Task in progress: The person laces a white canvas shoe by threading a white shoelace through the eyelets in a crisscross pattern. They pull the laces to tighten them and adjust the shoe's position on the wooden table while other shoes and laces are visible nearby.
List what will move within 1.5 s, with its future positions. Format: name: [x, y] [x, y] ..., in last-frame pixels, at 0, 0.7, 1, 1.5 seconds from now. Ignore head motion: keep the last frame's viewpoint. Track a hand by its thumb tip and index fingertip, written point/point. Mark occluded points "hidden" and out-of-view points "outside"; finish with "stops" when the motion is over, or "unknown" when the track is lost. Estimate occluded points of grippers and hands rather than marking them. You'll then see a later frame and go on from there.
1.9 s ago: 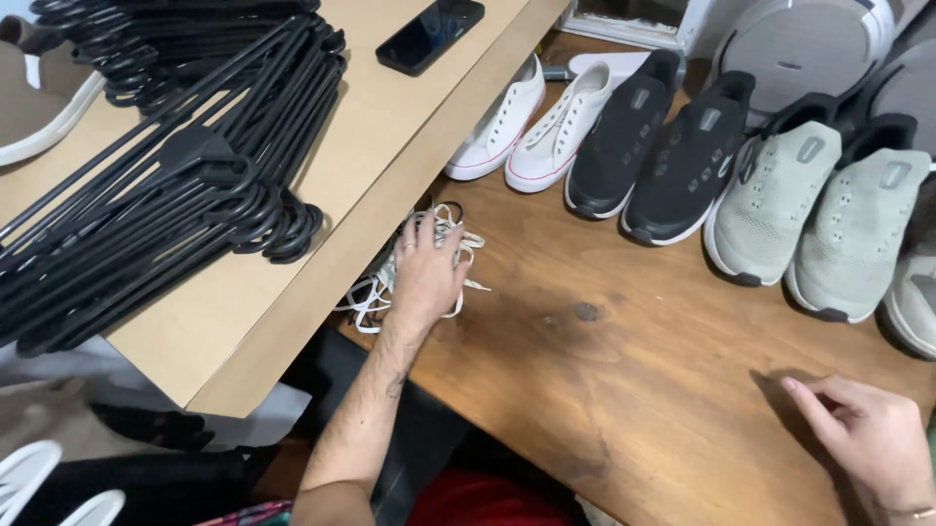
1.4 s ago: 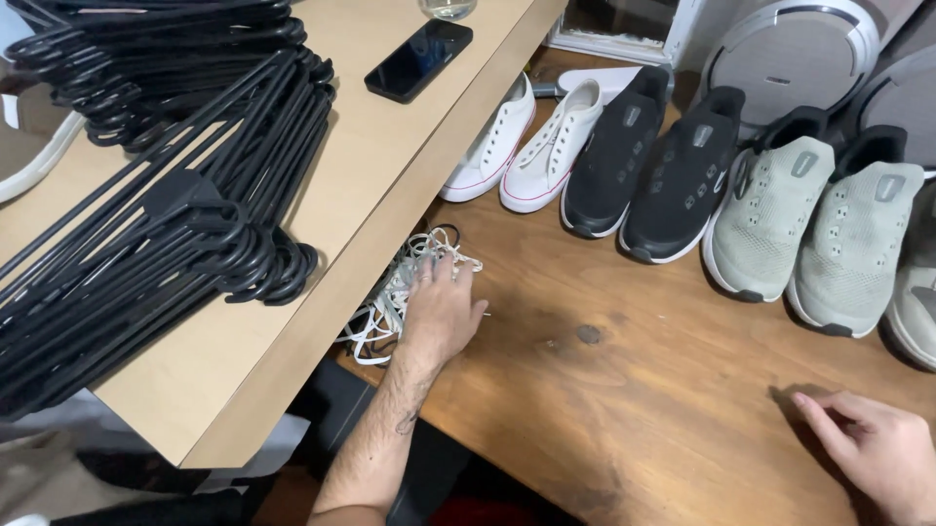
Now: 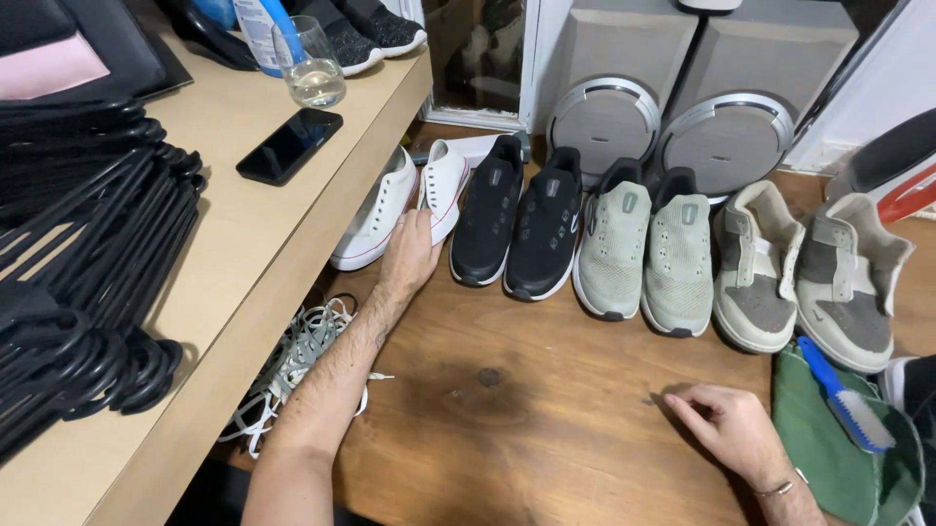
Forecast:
white canvas shoe with red stripe: [440, 190] [609, 293] [671, 413] [670, 434]
left hand: [437, 237]/[431, 213] [536, 367]/[545, 353] [613, 465]/[621, 461] outside/[660, 521]
right hand: [669, 402]/[670, 407] [732, 370]/[718, 357] [774, 366]/[705, 340] [714, 370]/[688, 351]

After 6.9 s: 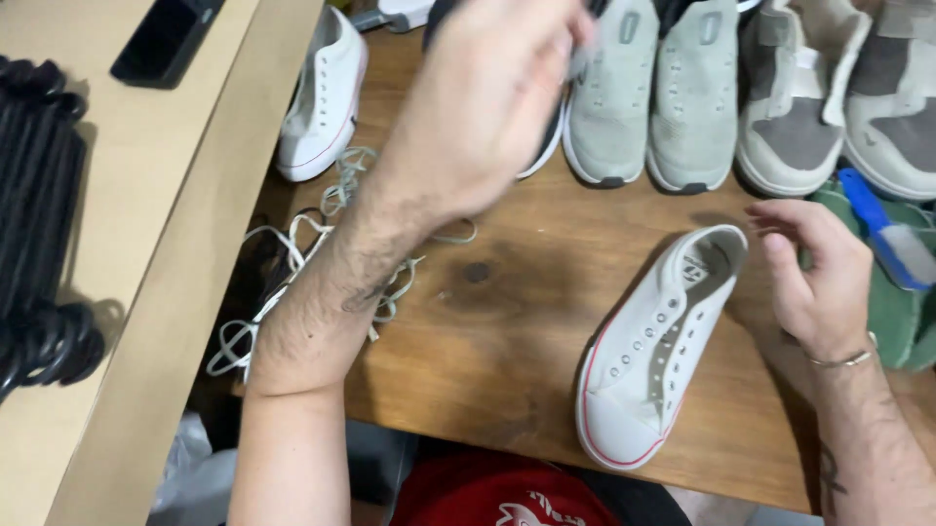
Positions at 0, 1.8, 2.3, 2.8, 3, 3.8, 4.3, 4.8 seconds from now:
white canvas shoe with red stripe: [658, 348] [658, 348] [658, 348] [658, 348] [658, 348] [690, 337] [674, 343] [676, 335]
white shoelace: [582, 58] [763, 263] outside [886, 373] [895, 398] [858, 405] [854, 405] [843, 398]
left hand: [553, 43]/[575, 34] [566, 148]/[553, 161] [760, 328]/[724, 318] [712, 256]/[700, 256] [701, 283]/[704, 284] [682, 374]/[675, 363] [656, 405]/[640, 398] [674, 403]/[669, 405]
right hand: [768, 230]/[755, 209] outside [734, 356]/[745, 310] outside outside [768, 434]/[756, 425] [721, 417]/[711, 418] [698, 405]/[695, 401]

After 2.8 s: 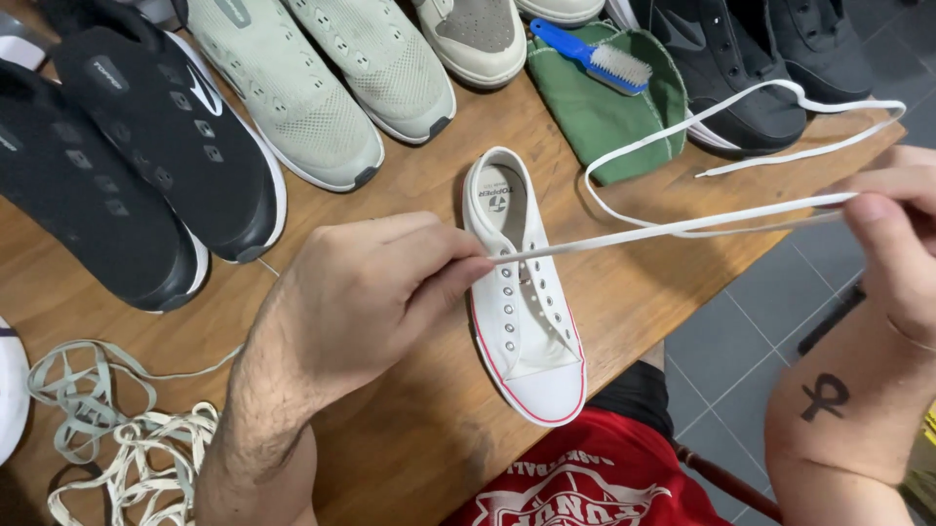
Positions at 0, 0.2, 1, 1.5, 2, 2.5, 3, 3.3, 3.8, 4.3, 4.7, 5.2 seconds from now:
white canvas shoe with red stripe: [524, 289] [524, 289] [528, 274] [521, 283] [518, 279] [527, 281] [531, 284] [533, 278] [525, 271] [518, 271] [509, 270] [509, 269]
white shoelace: [673, 229] [687, 234] [667, 242] [664, 242] [655, 242] [667, 237] [669, 237] [666, 236] [644, 244] [626, 258] [612, 261] [612, 258]
left hand: [486, 264]/[478, 262] [498, 280]/[502, 270] [547, 318]/[535, 313] [549, 350]/[534, 355] [559, 341]/[557, 341] [555, 341]/[548, 349] [543, 342]/[516, 369] [507, 360]/[480, 390] [389, 446]/[370, 476] [583, 374]/[577, 374] [528, 342]/[532, 331] [532, 348]/[546, 316]
right hand: [853, 199]/[821, 207] [853, 195]/[833, 203] [634, 314]/[622, 315] [597, 328]/[591, 335] [576, 331]/[571, 330] [586, 329]/[579, 328] [566, 356]/[567, 299] [578, 334]/[570, 289] [580, 303]/[577, 277] [605, 384]/[579, 345] [699, 314]/[700, 312] [649, 346]/[663, 344]

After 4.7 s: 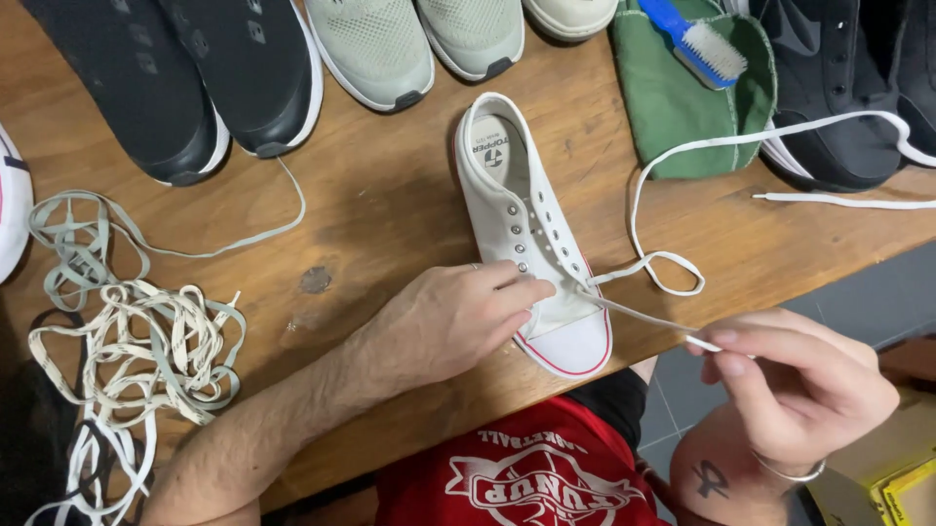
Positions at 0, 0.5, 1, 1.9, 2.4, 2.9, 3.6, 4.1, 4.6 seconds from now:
white canvas shoe with red stripe: [529, 237] [528, 236] [536, 235] [536, 237] [533, 235] [536, 238] [539, 234] [530, 232] [476, 219]
white shoelace: [641, 256] [641, 253] [645, 221] [643, 209] [639, 208] [645, 247] [660, 210] [641, 226] [644, 219]
left hand: [527, 315]/[534, 306] [529, 323]/[552, 296] [548, 312]/[566, 289] [513, 302]/[530, 290] [522, 289]/[527, 294] [511, 295]/[523, 297] [505, 288]/[522, 295] [510, 280]/[497, 304] [503, 264]/[504, 277]
right hand: [715, 335]/[717, 333] [651, 353]/[667, 355] [613, 290]/[602, 264] [598, 284]/[595, 281] [595, 283]/[588, 280] [735, 209]/[729, 214] [604, 297]/[590, 285] [688, 215]/[667, 203] [701, 220]/[684, 218]

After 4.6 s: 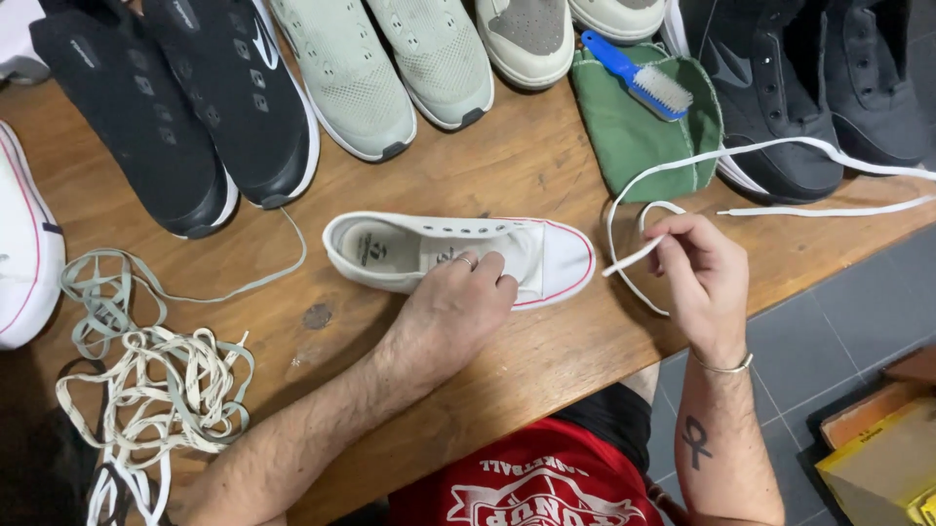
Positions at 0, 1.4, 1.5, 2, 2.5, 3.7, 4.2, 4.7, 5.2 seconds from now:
white canvas shoe with red stripe: [459, 251] [475, 230] [470, 233] [457, 238] [454, 264] [435, 262] [448, 265] [441, 278] [441, 272]
white shoelace: [614, 241] [625, 262] [624, 262] [617, 258] [606, 238] [599, 242] [580, 248] [575, 238] [580, 208]
left hand: [488, 291]/[489, 302] [506, 260]/[509, 270] [505, 258]/[507, 267] [494, 259]/[496, 261] [244, 156]/[245, 161] [454, 318]/[455, 321] [431, 290]/[440, 304] [459, 263]/[465, 278] [435, 243]/[441, 254]
right hand: [665, 239]/[649, 238] [525, 270]/[523, 258] [525, 271]/[530, 251] [521, 275]/[520, 249] [528, 274]/[530, 261] [680, 250]/[668, 240] [724, 239]/[722, 231] [674, 269]/[669, 268] [527, 289]/[518, 286]

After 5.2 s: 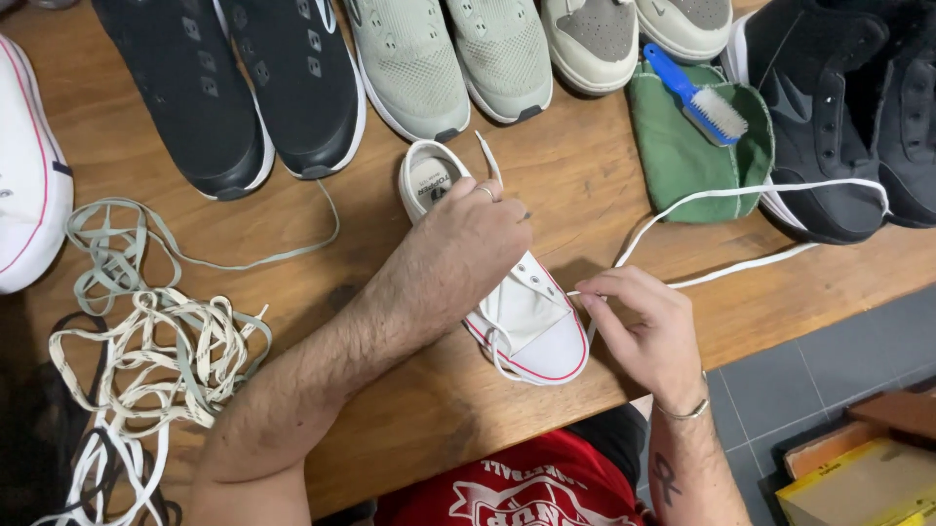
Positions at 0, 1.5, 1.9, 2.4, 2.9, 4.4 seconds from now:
white canvas shoe with red stripe: [500, 270] [507, 260] [502, 257] [512, 263] [503, 263] [464, 348]
white shoelace: [651, 224] [677, 222] [654, 243] [637, 272] [622, 264] [593, 359]
left hand: [496, 240]/[504, 251] [534, 285]/[525, 300] [527, 289]/[513, 298] [543, 304]/[528, 312] [547, 276]/[517, 284] [482, 271]/[477, 276]
right hand: [581, 298]/[575, 294] [577, 291]/[574, 287] [788, 261]/[778, 252] [689, 288]/[694, 282] [576, 329]/[617, 280] [533, 292]/[510, 215]

